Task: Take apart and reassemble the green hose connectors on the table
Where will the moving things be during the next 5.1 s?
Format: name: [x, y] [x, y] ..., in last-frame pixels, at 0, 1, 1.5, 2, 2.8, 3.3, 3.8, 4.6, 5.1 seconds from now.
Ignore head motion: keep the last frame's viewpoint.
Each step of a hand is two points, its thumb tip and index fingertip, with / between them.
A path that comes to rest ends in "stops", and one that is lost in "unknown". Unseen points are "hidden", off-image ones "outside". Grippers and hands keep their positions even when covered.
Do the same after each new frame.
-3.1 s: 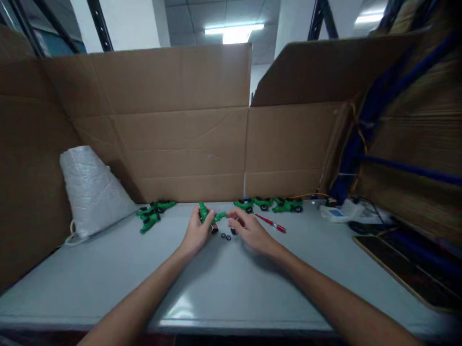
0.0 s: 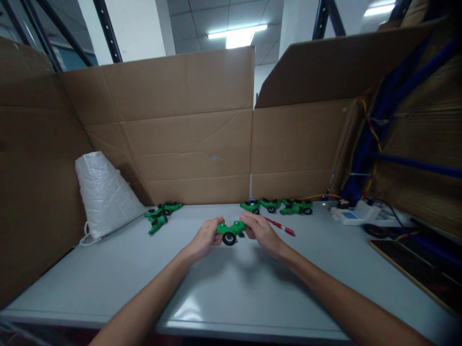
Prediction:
green Y-shaped hose connector: [230, 231] [233, 231] [233, 229] [234, 232] [231, 233] [232, 233] [231, 235] [235, 222] [241, 234]
black threaded connector collar: [229, 238] [233, 242] [233, 240] [235, 244] [232, 243] [233, 245] [232, 247] [233, 231] [244, 245]
left hand: [223, 216]/[223, 230] [223, 213]/[218, 226] [221, 211]/[219, 223] [223, 214]/[218, 225] [221, 213]/[215, 226] [221, 215]/[214, 225] [222, 216]/[215, 227] [239, 238]/[227, 207] [240, 237]/[229, 229]
right hand: [241, 216]/[248, 229] [240, 214]/[250, 225] [241, 212]/[249, 221] [240, 214]/[248, 221] [239, 214]/[248, 224] [240, 216]/[249, 225] [239, 216]/[249, 227] [247, 207]/[252, 219] [245, 210]/[253, 222]

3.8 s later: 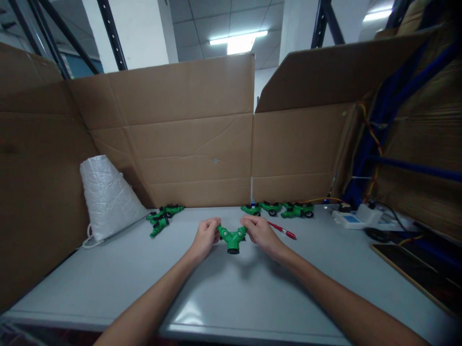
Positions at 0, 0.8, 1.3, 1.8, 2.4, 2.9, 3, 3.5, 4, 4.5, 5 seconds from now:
green Y-shaped hose connector: [232, 238] [236, 226] [243, 237] [238, 239] [226, 229] [225, 229] [225, 229] [222, 228] [222, 226] [222, 227] [217, 223]
black threaded connector collar: [233, 251] [234, 235] [245, 249] [245, 250] [241, 236] [238, 232] [237, 232] [233, 228] [233, 226] [234, 227] [235, 223]
left hand: [223, 219]/[217, 231] [240, 241]/[228, 210] [241, 241]/[231, 233] [243, 239]/[240, 244] [234, 227]/[232, 233] [231, 224]/[229, 234] [231, 224]/[229, 234] [230, 222]/[228, 233] [228, 221]/[226, 231] [228, 221]/[225, 231] [223, 217]/[222, 228]
right hand: [240, 220]/[251, 230] [249, 211]/[254, 222] [246, 213]/[254, 226] [240, 222]/[248, 233] [237, 222]/[242, 237] [236, 226]/[242, 239] [236, 226]/[242, 239] [235, 233]/[233, 229] [232, 231]/[233, 227] [232, 231]/[234, 226] [238, 226]/[233, 219]

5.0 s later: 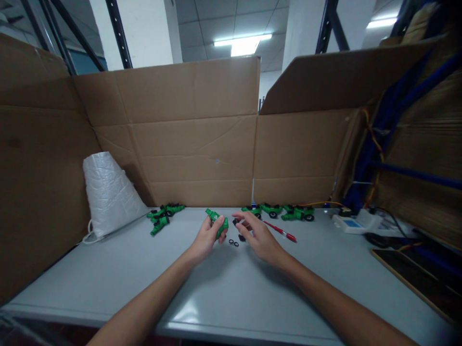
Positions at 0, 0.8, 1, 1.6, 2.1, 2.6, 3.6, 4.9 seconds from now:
left hand: [225, 216]/[223, 226] [226, 217]/[225, 227] [228, 219]/[229, 229] [232, 224]/[229, 226] [234, 225]/[231, 229] [232, 222]/[229, 228] [231, 220]/[228, 228] [224, 215]/[223, 224]
right hand: [239, 226]/[234, 219] [236, 230]/[235, 223] [236, 231]/[234, 223] [236, 226]/[235, 230] [237, 223]/[242, 239] [236, 224]/[242, 236] [235, 225]/[240, 235] [274, 222]/[269, 221]

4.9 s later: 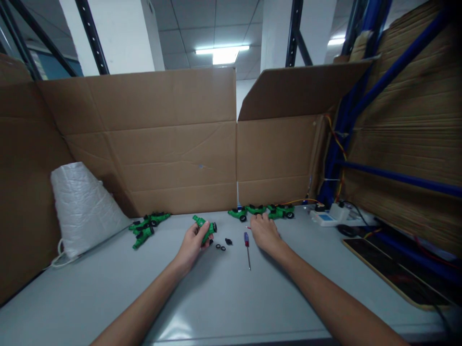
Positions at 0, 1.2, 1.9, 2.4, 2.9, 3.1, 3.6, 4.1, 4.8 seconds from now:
black threaded connector collar: [214, 227] [208, 225] [212, 235] stops
red pen: hidden [220, 232] [220, 237] [220, 241] [223, 235] [222, 238] [223, 235] [223, 237] [226, 239]
left hand: [209, 222]/[209, 231] [201, 217]/[204, 232] [207, 222]/[211, 237] [210, 223]/[211, 238] [209, 222]/[209, 239] [210, 223]/[209, 242] [210, 223]/[211, 241] [216, 229]/[209, 242] [215, 228]/[208, 244]
right hand: [259, 224]/[254, 223] [223, 233]/[223, 238] [222, 238]/[222, 244] [220, 241]/[222, 245] [221, 237]/[224, 242] [221, 239]/[223, 243] [221, 236]/[225, 243] [219, 237]/[228, 248] [219, 238]/[224, 244]

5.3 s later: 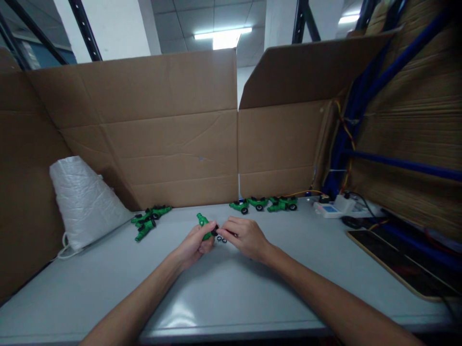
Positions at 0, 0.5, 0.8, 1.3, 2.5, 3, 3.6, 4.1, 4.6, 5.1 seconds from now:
green Y-shaped hose connector: [206, 227] [205, 226] [204, 225] [201, 222] [201, 222] [201, 222] [200, 222] [201, 223] [205, 227] [212, 235]
black threaded connector collar: [215, 230] [214, 228] [213, 225] [210, 220] [209, 219] [209, 221] [209, 223] [210, 226] [215, 229] [220, 236]
red pen: [228, 233] [223, 229] [219, 227] [217, 224] [218, 223] [218, 221] [216, 224] [217, 225] [224, 229] [228, 235]
left hand: [215, 222]/[211, 235] [213, 222]/[211, 234] [212, 220]/[213, 232] [209, 215]/[206, 229] [207, 213]/[208, 227] [207, 214]/[207, 227] [209, 216]/[204, 232] [211, 218]/[207, 234] [223, 232]/[218, 232] [224, 243]/[222, 240]
right hand: [220, 231]/[226, 239] [220, 231]/[223, 237] [219, 228]/[222, 236] [220, 227]/[214, 229] [221, 227]/[215, 227] [222, 226]/[218, 225] [223, 228]/[219, 229] [224, 228]/[222, 232] [224, 232]/[222, 234] [227, 236]/[226, 240]

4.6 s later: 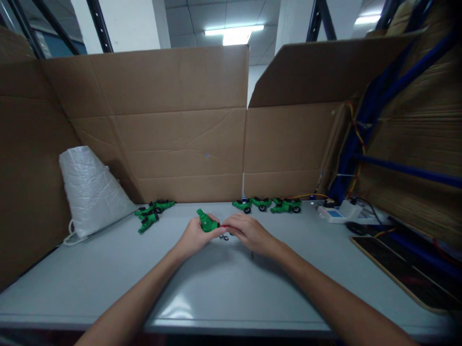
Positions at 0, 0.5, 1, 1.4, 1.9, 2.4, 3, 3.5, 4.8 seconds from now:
green Y-shaped hose connector: [207, 223] [214, 232] [212, 229] [206, 220] [206, 220] [208, 220] [208, 223] [208, 222] [213, 224]
left hand: [225, 229]/[220, 229] [225, 241]/[224, 238] [224, 237]/[219, 231] [219, 220]/[216, 231] [215, 215]/[210, 229] [214, 211]/[214, 227] [217, 218]/[213, 232] [221, 221]/[215, 231] [224, 228]/[215, 232]
right hand: [226, 230]/[223, 232] [229, 234]/[227, 238] [232, 230]/[233, 232] [230, 226]/[231, 227] [226, 223]/[230, 225] [227, 222]/[228, 223] [226, 226]/[226, 225] [228, 227]/[228, 228] [232, 230]/[230, 229]

